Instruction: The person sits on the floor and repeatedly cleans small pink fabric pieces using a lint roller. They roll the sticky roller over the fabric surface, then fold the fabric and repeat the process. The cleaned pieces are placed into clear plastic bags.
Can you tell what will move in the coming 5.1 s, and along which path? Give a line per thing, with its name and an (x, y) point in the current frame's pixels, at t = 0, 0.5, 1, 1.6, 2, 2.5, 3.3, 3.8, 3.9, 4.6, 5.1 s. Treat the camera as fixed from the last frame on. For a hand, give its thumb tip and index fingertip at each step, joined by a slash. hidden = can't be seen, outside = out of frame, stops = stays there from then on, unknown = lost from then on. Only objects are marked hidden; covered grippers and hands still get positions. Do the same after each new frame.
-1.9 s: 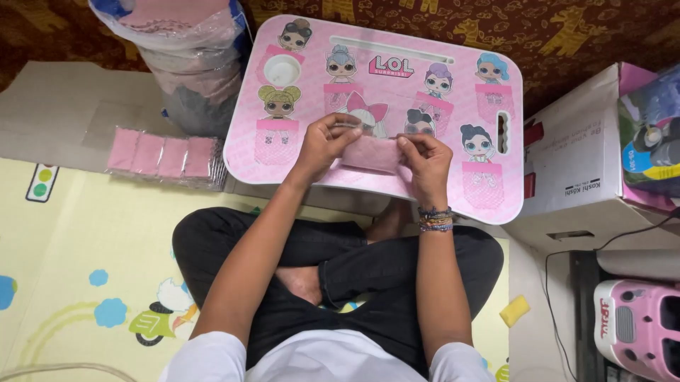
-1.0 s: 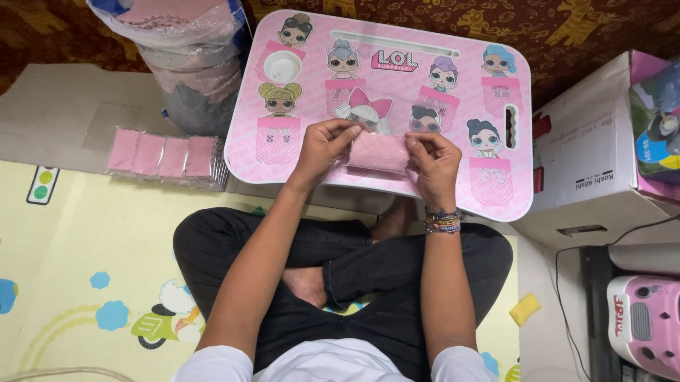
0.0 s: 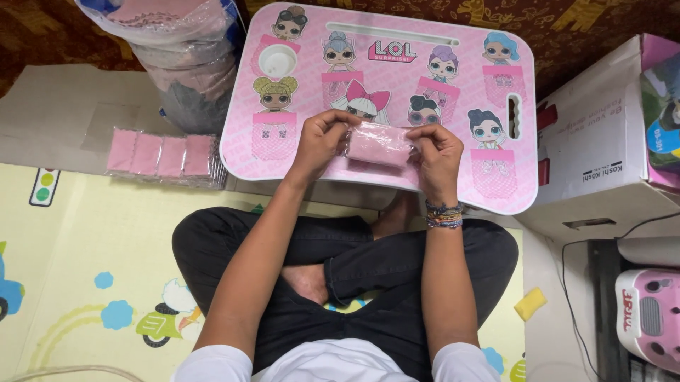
pink cloth in clear plastic sleeve: (379, 144) (378, 142) (377, 138) (378, 137) (380, 135) (378, 132) (379, 137) (380, 133) (382, 130) (387, 124) (387, 136)
left hand: (349, 125)/(360, 119) (355, 124)/(352, 107) (348, 115)/(349, 113) (351, 115)/(350, 113) (362, 133)/(348, 102) (344, 117)/(348, 98) (351, 124)/(357, 109) (344, 113)/(344, 93) (357, 126)/(345, 90) (361, 130)/(358, 110) (368, 135)/(366, 109)
right hand: (414, 138)/(410, 135) (403, 138)/(417, 122) (403, 137)/(417, 117) (409, 136)/(411, 127) (410, 133)/(412, 123) (401, 138)/(405, 123) (402, 139)/(409, 117) (405, 137)/(410, 119) (406, 135)/(410, 118) (382, 152)/(403, 113) (404, 135)/(414, 121)

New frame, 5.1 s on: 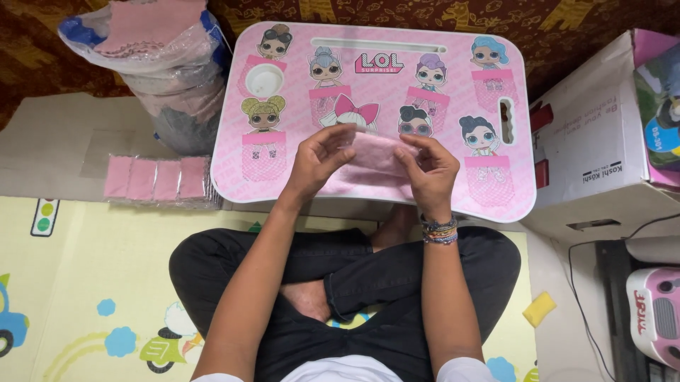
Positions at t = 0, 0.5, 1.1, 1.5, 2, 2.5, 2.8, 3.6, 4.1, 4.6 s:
pink cloth in clear plastic sleeve: (375, 152) (372, 162) (339, 142) (147, 137) (160, 170) (157, 170) (161, 169) (162, 177) stops
pink and grey cloth with zigzag edges: (152, 25) (152, 25) (152, 25) (152, 25) (152, 25) (152, 25) (152, 25) (152, 25) (145, 14) (144, 13)
left hand: (356, 152)/(353, 125) (354, 146)/(356, 133) (315, 132)/(318, 128) (127, 157)/(119, 151) (147, 184)/(145, 182) (161, 181)/(153, 178) (165, 183)/(159, 181) (106, 64)/(116, 62) (109, 47)/(120, 42) (106, 3)/(108, 8)
right hand: (392, 150)/(402, 135) (393, 151)/(399, 134) (395, 141)/(402, 127) (395, 140)/(399, 126) (412, 155)/(413, 139) (417, 132)/(424, 127) (415, 133)/(421, 123) (398, 141)/(406, 127) (397, 141)/(406, 128) (392, 140)/(402, 128)

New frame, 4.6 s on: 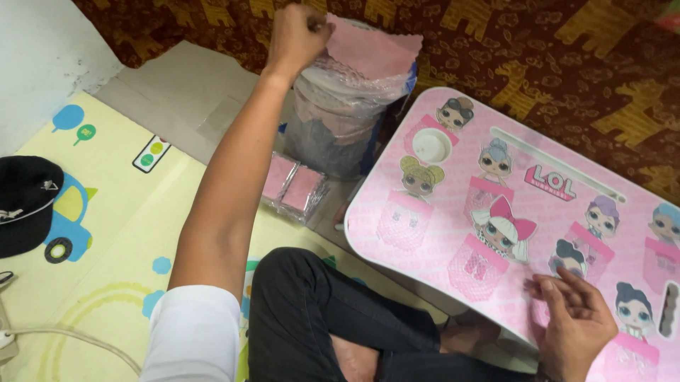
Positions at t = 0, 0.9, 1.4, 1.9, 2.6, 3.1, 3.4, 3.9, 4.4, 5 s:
pink and grey cloth with zigzag edges: (370, 51) outside (592, 281) (525, 270) (528, 283) stops
blue-handled lint roller: hidden hidden hidden hidden outside outside (585, 357) (574, 264) (540, 341) (549, 266)
left hand: (332, 22)/(330, 25) (491, 356)/(511, 319) (530, 250)/(539, 250) (448, 269)/(466, 269) (469, 283)/(470, 276) (466, 280)/(463, 272) (461, 280)/(459, 274) (463, 280)/(459, 275) (461, 280)/(457, 274) (463, 270)/(461, 264)
right hand: (545, 278)/(559, 270) (519, 370)/(530, 349) (668, 305)/outside (585, 332)/(568, 314) outside outside outside/(584, 381) (564, 287)/(571, 278) outside/(551, 359) (540, 296)/(560, 275)

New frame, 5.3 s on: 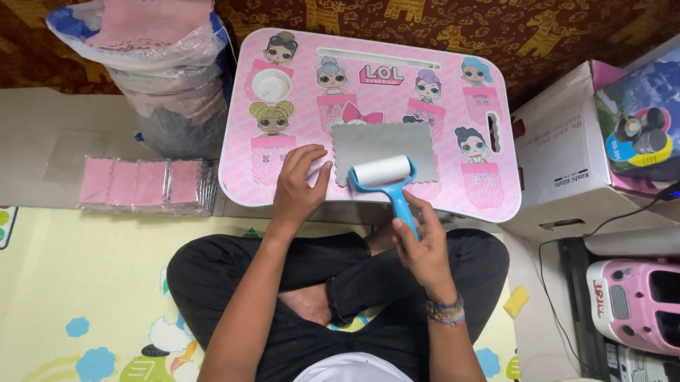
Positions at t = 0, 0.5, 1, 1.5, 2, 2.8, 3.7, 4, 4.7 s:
blue-handled lint roller: (390, 186) (374, 129) (355, 156) (374, 159) (373, 134) (390, 138) (404, 128) (434, 190) (446, 112)
left hand: (329, 163)/(327, 154) (320, 156)/(317, 146) (301, 151)/(303, 138) (309, 156)/(304, 137) (340, 174)/(324, 141) (340, 176)/(325, 142) (340, 176)/(327, 143) (340, 176)/(329, 144) (338, 180)/(332, 151)
right hand: (397, 219)/(402, 192) (380, 154)/(385, 132) (362, 185)/(364, 160) (383, 194)/(388, 165) (379, 160)/(384, 139) (395, 163)/(401, 141) (408, 151)/(414, 131) (444, 223)/(449, 199) (462, 132)/(456, 122)

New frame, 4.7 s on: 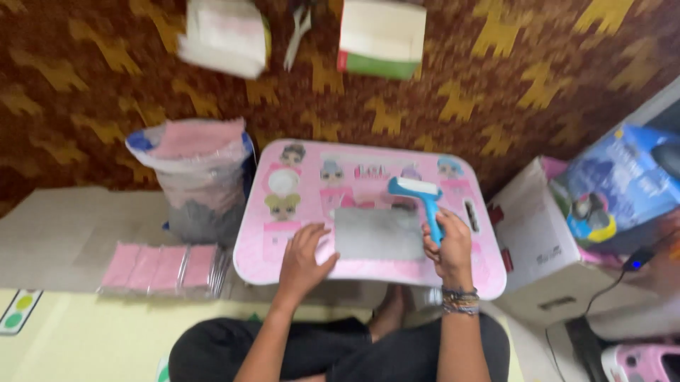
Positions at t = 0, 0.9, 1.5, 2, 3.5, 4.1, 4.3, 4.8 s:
pink and grey cloth with zigzag edges: (378, 233) (378, 233) (375, 232) (365, 254) (353, 236) stops
blue-handled lint roller: (423, 198) (380, 66) hidden hidden hidden hidden hidden hidden
left hand: (335, 257)/(330, 232) (338, 254)/(332, 232) (328, 243)/(323, 229) (349, 289)/(355, 264) (339, 252)/(328, 233) (339, 254)/(338, 249) (340, 253)/(339, 252) (341, 254)/(335, 258)
right hand: (438, 214)/(432, 206) (386, 74)/(385, 69) (409, 229)/(408, 214) (396, 265)/(394, 257) (378, 234)/(382, 234) (379, 236)/(382, 231) (380, 236)/(379, 230) (380, 237)/(373, 231)

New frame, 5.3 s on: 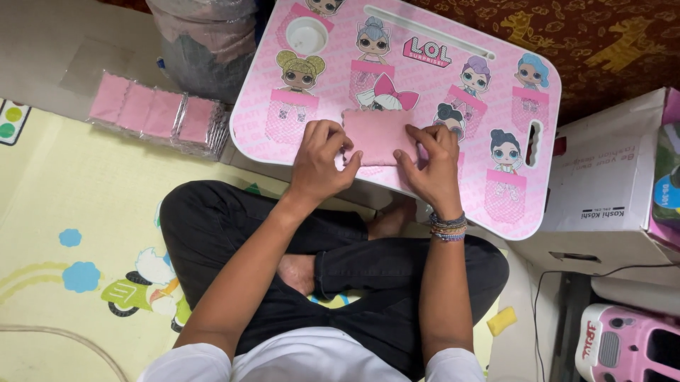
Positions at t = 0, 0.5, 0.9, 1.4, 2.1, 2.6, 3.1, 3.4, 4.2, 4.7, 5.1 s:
pink and grey cloth with zigzag edges: (378, 137) (388, 124) (393, 125) (394, 127) (386, 135) stops
blue-handled lint roller: hidden hidden hidden outside outside (467, 81) (414, 165) (409, 185) (412, 141) (390, 184) (396, 117)
left hand: (357, 153)/(348, 151) (377, 166)/(363, 145) (375, 169)/(363, 139) (365, 162)/(359, 146) (364, 156)/(359, 148) (359, 160)/(354, 156) (360, 160)/(353, 158) (359, 160)/(353, 160) (359, 163)/(353, 161) (348, 145)/(344, 127) (345, 143)/(340, 122)
right hand: (398, 151)/(407, 130) (424, 118)/(428, 99) (394, 138)/(418, 119) (409, 131)/(430, 115) outside (453, 143)/(447, 119) (402, 208)/(402, 193) (402, 228)/(397, 211) (401, 172)/(402, 160) (387, 223)/(382, 208) (391, 147)/(387, 139)

